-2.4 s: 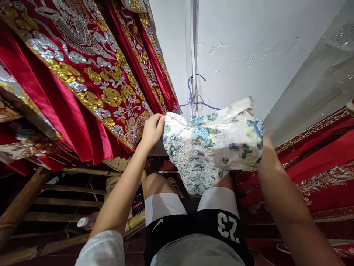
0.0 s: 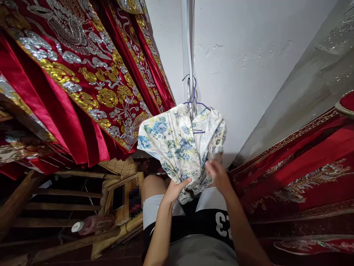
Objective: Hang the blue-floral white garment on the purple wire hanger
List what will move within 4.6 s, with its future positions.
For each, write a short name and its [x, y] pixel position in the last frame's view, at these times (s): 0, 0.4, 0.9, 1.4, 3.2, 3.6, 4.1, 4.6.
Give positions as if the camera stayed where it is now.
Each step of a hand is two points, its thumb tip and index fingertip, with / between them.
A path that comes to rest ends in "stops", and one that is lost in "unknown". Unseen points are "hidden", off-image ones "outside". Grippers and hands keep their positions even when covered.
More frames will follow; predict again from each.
blue-floral white garment: [181, 148] [181, 149] [184, 145] [191, 144] [205, 173] [200, 176] [191, 159] [190, 153]
left hand: [192, 179]/[187, 166] [191, 181]/[187, 167] [192, 175]/[191, 174] [196, 173]/[195, 177] [206, 167]/[206, 170] [192, 169]/[193, 175] [157, 165]/[158, 165] [169, 127]/[165, 131]
right hand: [206, 161]/[208, 171] [198, 168]/[204, 177] [191, 173]/[193, 182] [195, 112]/[194, 119] [211, 157]/[196, 161] [199, 163]/[198, 162] [202, 128]/[204, 131] [211, 130]/[218, 134]

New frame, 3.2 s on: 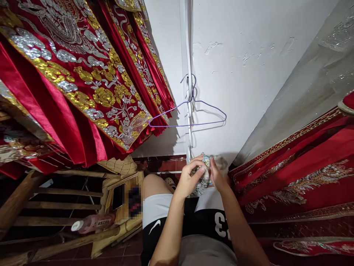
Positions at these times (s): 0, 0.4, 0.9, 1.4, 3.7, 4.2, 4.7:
blue-floral white garment: [204, 174] [199, 176] [190, 159] [189, 153] [157, 179] [177, 153] [178, 152]
left hand: [204, 167]/[205, 170] [191, 169]/[192, 175] [156, 165]/[157, 164] [168, 126]/[163, 130] unknown
right hand: [211, 158]/[196, 161] [198, 163]/[197, 162] [201, 128]/[203, 131] [211, 130]/[218, 134] [201, 219]/[194, 166] [211, 181]/[205, 174] [194, 175]/[193, 185]

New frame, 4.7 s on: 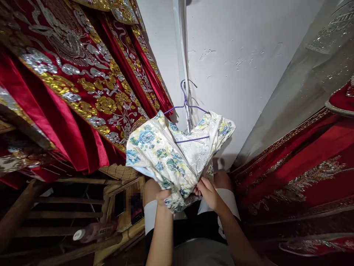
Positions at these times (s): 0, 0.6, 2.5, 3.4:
blue-floral white garment: [178, 155] [193, 143] [197, 150] [200, 185]
left hand: [178, 176]/[185, 176] [197, 181]/[198, 184] [164, 160]/[164, 156] [193, 164]/[201, 166]
right hand: [195, 177]/[194, 188] [194, 178]/[197, 187] [203, 170]/[206, 178] unknown

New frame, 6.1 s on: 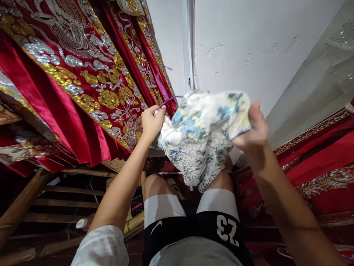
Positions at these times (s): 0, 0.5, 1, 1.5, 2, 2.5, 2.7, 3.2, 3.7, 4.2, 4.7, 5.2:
blue-floral white garment: [200, 135] [152, 187] [188, 141] [187, 149] [189, 147] [195, 146] [193, 145] [194, 150] [194, 148] [196, 172] [196, 171] [199, 159]
purple wire hanger: [170, 99] [149, 138] [202, 92] [194, 106] stops
left hand: [164, 106]/[159, 119] [181, 111]/[180, 129] [162, 141]/[169, 138] [188, 166]/[182, 157] [185, 170]/[174, 162] [199, 173]/[200, 178] [199, 169]/[199, 174] [191, 112]/[192, 115] [159, 150]/[159, 145] [184, 150]/[185, 151] unknown
right hand: [252, 101]/[217, 112] [194, 153]/[191, 129] [223, 127]/[228, 114] [205, 160]/[207, 162] [197, 168]/[197, 177] [200, 122]/[201, 133] [198, 106]/[199, 118] [196, 124]/[198, 133] [202, 159]/[203, 167] [207, 160]/[205, 168] [199, 148]/[203, 147] [196, 135]/[190, 127]

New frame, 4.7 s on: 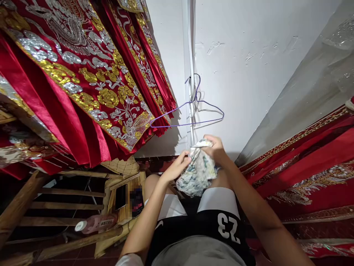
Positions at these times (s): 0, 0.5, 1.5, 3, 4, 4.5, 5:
blue-floral white garment: [197, 170] [200, 158] [198, 154] [199, 149] [200, 179] [179, 134] [186, 148]
purple wire hanger: [194, 108] [194, 108] [206, 106] [193, 104] hidden hidden [191, 106]
right hand: [200, 147]/[204, 146] [197, 134]/[190, 126] [222, 130]/[229, 136] unknown

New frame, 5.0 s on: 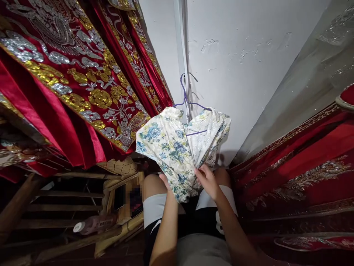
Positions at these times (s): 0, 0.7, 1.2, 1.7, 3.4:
blue-floral white garment: [183, 148] [185, 147] [189, 145] [189, 151] [194, 181]
right hand: [193, 169]/[198, 174] [193, 172]/[198, 180] [189, 134]/[190, 142] [185, 116]/[188, 126] [189, 165]/[191, 170]

